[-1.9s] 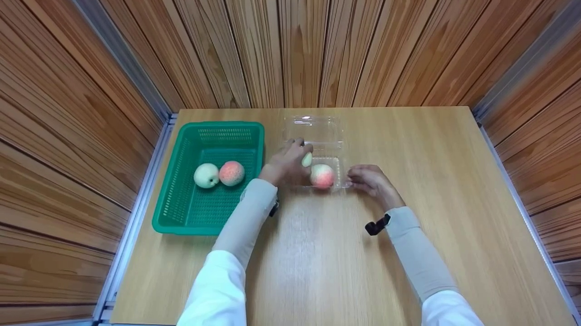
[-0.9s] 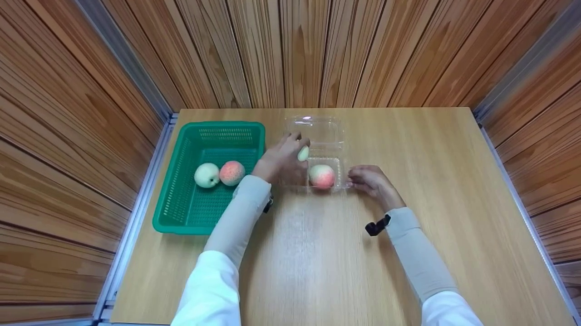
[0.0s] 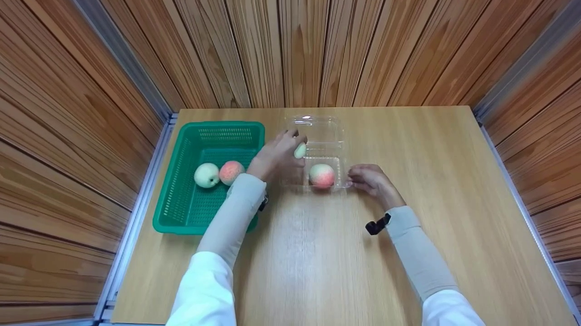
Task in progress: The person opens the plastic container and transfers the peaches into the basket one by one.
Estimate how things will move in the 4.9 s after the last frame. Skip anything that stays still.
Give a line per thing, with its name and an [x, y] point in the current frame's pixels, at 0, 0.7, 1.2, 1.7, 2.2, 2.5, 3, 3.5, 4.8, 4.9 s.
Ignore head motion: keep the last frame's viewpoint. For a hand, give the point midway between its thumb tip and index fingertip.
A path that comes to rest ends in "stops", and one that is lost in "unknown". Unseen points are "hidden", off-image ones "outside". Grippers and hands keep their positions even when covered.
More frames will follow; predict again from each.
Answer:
pink and pale green peach: [294, 150] [292, 147] [289, 144] [285, 142] [282, 139] [280, 139] [277, 137] [274, 135] [261, 131] [259, 131]
left hand: [311, 153] [309, 150] [305, 147] [302, 146] [300, 143] [297, 142] [294, 141] [289, 138] [275, 133] [274, 133]

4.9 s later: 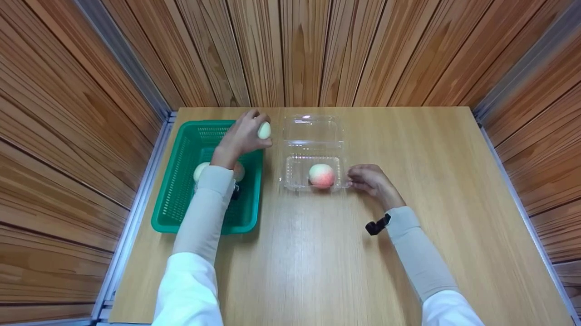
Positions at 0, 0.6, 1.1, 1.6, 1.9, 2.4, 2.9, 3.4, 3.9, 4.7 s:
pink and pale green peach: [259, 130] [253, 130] [249, 132] [245, 135] [245, 138] [243, 142] [241, 145] [241, 146] [242, 148] [243, 153]
left hand: [274, 133] [267, 132] [264, 133] [260, 136] [258, 139] [257, 141] [255, 145] [255, 144] [254, 145] [254, 149]

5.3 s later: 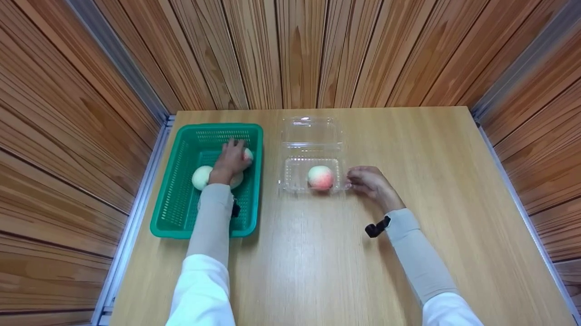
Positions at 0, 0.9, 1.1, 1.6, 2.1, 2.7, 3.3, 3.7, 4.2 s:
left hand: [252, 151] [252, 151] [252, 149] [251, 146] [252, 141] [257, 141] [267, 139] [274, 138] [285, 139]

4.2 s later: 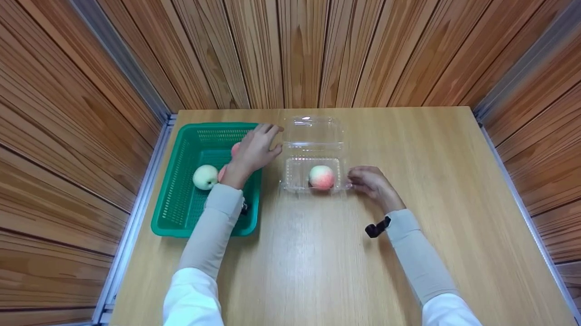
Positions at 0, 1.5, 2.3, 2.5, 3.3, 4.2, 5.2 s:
left hand: [286, 138] [311, 140] [321, 145] [323, 147] [329, 154] [335, 161] [336, 167]

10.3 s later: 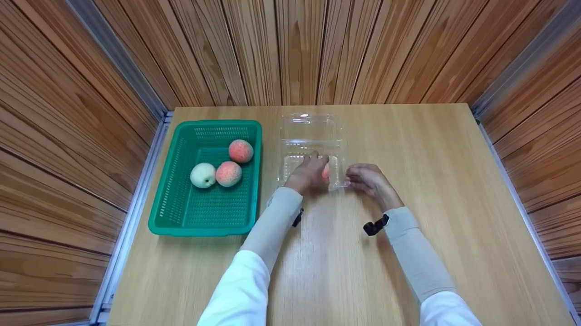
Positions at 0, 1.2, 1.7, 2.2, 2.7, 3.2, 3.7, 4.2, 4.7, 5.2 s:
pink and pale green peach: [318, 171] [319, 165] [320, 161] [322, 159] [323, 156] [322, 153] [318, 148] [316, 145] [312, 143] [308, 140]
left hand: [331, 171] [332, 166] [335, 161] [336, 157] [338, 154] [337, 151] [333, 146] [330, 142] [327, 140] [323, 139]

